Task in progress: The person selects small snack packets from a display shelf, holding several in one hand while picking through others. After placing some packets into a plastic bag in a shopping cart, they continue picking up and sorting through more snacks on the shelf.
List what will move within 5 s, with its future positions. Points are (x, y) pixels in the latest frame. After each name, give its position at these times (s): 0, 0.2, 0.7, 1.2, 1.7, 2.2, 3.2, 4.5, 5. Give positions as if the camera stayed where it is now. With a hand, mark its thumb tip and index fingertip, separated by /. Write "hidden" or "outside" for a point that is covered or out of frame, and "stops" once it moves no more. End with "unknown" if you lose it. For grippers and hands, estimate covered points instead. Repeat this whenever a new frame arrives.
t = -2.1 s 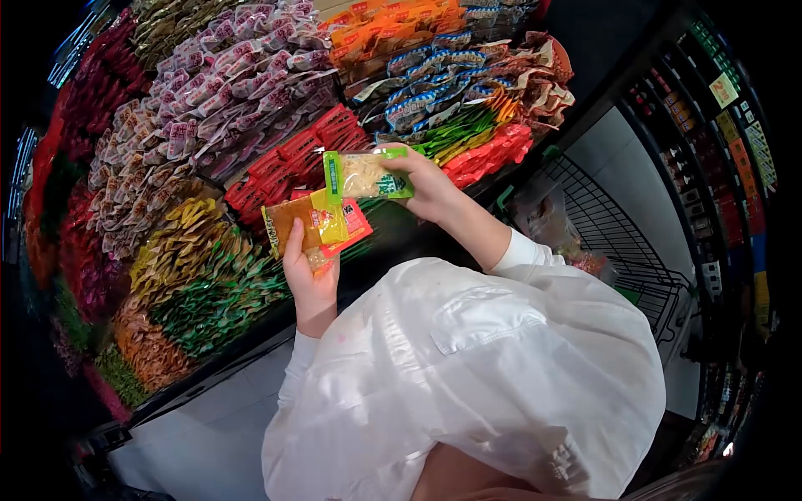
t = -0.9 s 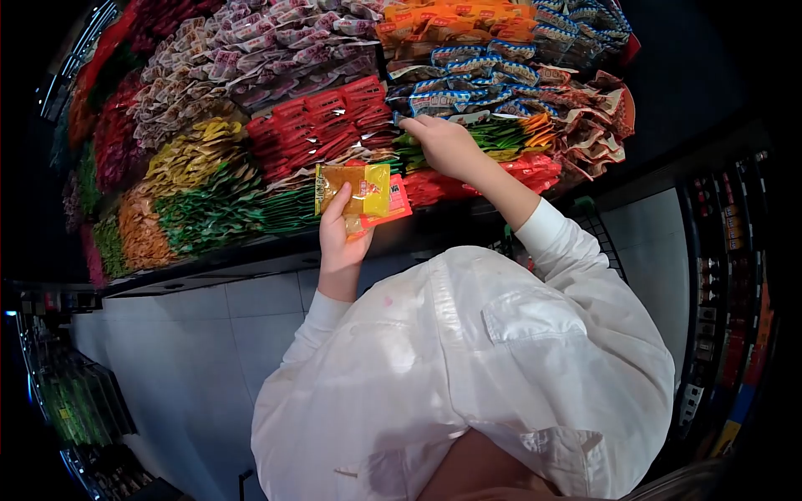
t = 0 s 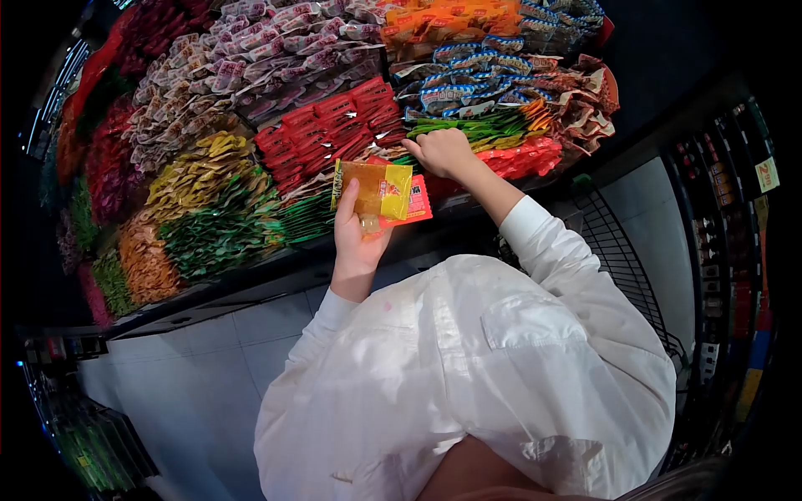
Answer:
yellow snack packet: (372, 189) (375, 191) (404, 201) (509, 166) (574, 145) (578, 132) (547, 142) (543, 140) (539, 134)
red snack packet: (415, 200) (417, 204) (417, 236) (502, 205) (566, 175) (551, 155) hidden hidden hidden
clear snack packet with orange top: (370, 224) (371, 227) (396, 236) (497, 220) hidden hidden hidden hidden hidden
left hand: (349, 181)/(367, 167) (341, 181)/(366, 166) (392, 192)/(405, 181) (506, 186)/(503, 166) (572, 169)/(563, 148) (541, 178)/(543, 141) (536, 193)/(544, 171) (540, 192)/(546, 167) (532, 199)/(540, 184)
right hand: (403, 145)/(426, 151) (405, 144)/(425, 148) (411, 201)/(419, 181) (514, 170)/(523, 162) (586, 148)/(582, 144) (594, 139)/(587, 125) (549, 158)/(550, 143) (540, 168)/(539, 141) (527, 155)/(531, 144)

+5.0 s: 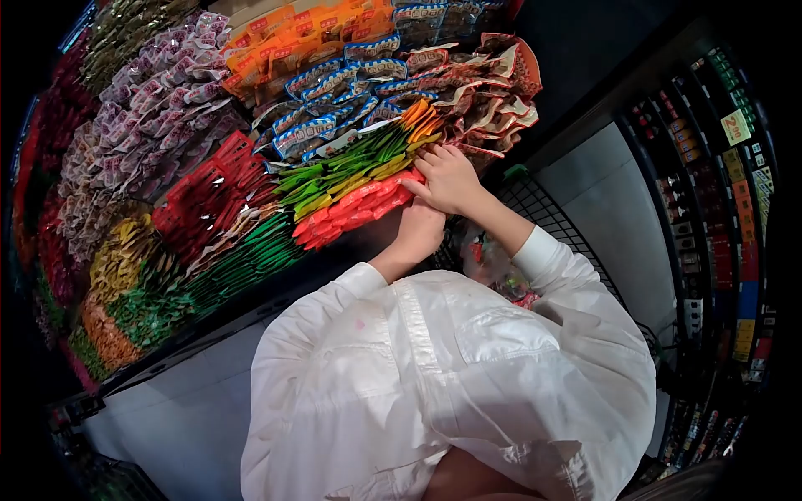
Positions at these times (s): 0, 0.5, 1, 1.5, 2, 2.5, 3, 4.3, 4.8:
red snack packet: hidden hidden hidden (371, 219) (346, 224) (307, 231) (191, 163) (225, 150) hidden
red snack packet: hidden hidden hidden hidden hidden (295, 257) (202, 304) (187, 238) (177, 239)
clear snack packet with orange top: hidden hidden hidden (367, 253) (350, 255) (317, 277) (217, 325) (200, 265) (189, 269)
left hand: (434, 222)/(441, 202) (430, 224)/(443, 196) (412, 228)/(426, 192) (368, 216)/(368, 186) (330, 217)/(334, 200) (298, 250)/(294, 224) (193, 304)/(190, 281) (174, 240)/(181, 230) (171, 243)/(173, 222)
right hand: (410, 180)/(419, 162) (420, 161)/(428, 160) (421, 162)/(426, 145) (417, 161)/(418, 159) (394, 189)/(393, 172) (307, 231)/(303, 208) (202, 159)/(197, 147) (215, 152)/(231, 140) (181, 231)/(172, 218)

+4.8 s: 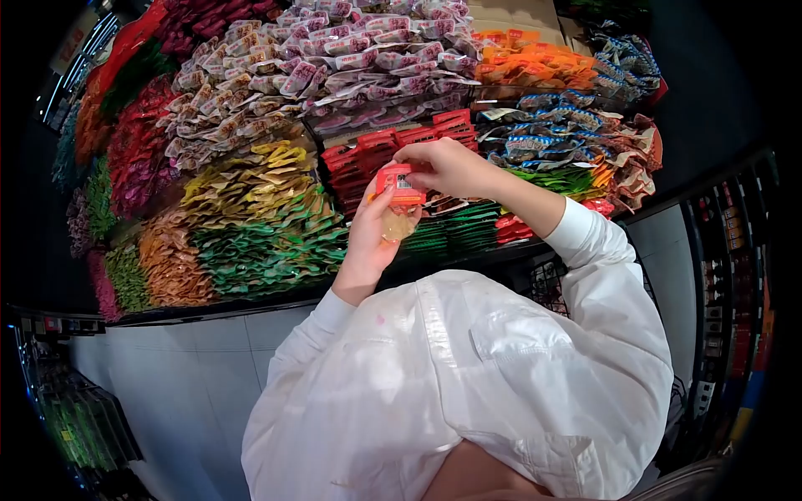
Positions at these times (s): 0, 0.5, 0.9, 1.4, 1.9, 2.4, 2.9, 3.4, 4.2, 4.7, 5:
red snack packet: (399, 185) (404, 114) (419, 127) hidden hidden hidden hidden hidden hidden hidden hidden
clear snack packet with orange top: (399, 222) (376, 222) (375, 224) (380, 217) (370, 217) (372, 197) (255, 239) (132, 259) (87, 223) (61, 155) (77, 126)
left hand: (390, 186)/(391, 166) (371, 204)/(381, 180) (368, 204)/(379, 183) (361, 192)/(380, 172) (322, 184)/(366, 162) (343, 202)/(365, 186) (262, 255)/(266, 231) (132, 266)/(138, 255) (89, 230)/(87, 221) (62, 159)/(61, 149) (78, 128)/(75, 119)
right hand: (415, 178)/(402, 161) (413, 106)/(407, 100) (423, 121)/(414, 118) (412, 129)/(417, 126) (375, 215)/(374, 180) (369, 205)/(375, 184) (240, 245)/(225, 229) (127, 258)/(135, 259) (87, 229)/(87, 221) (86, 131)/(79, 123) (95, 128)/(84, 123)

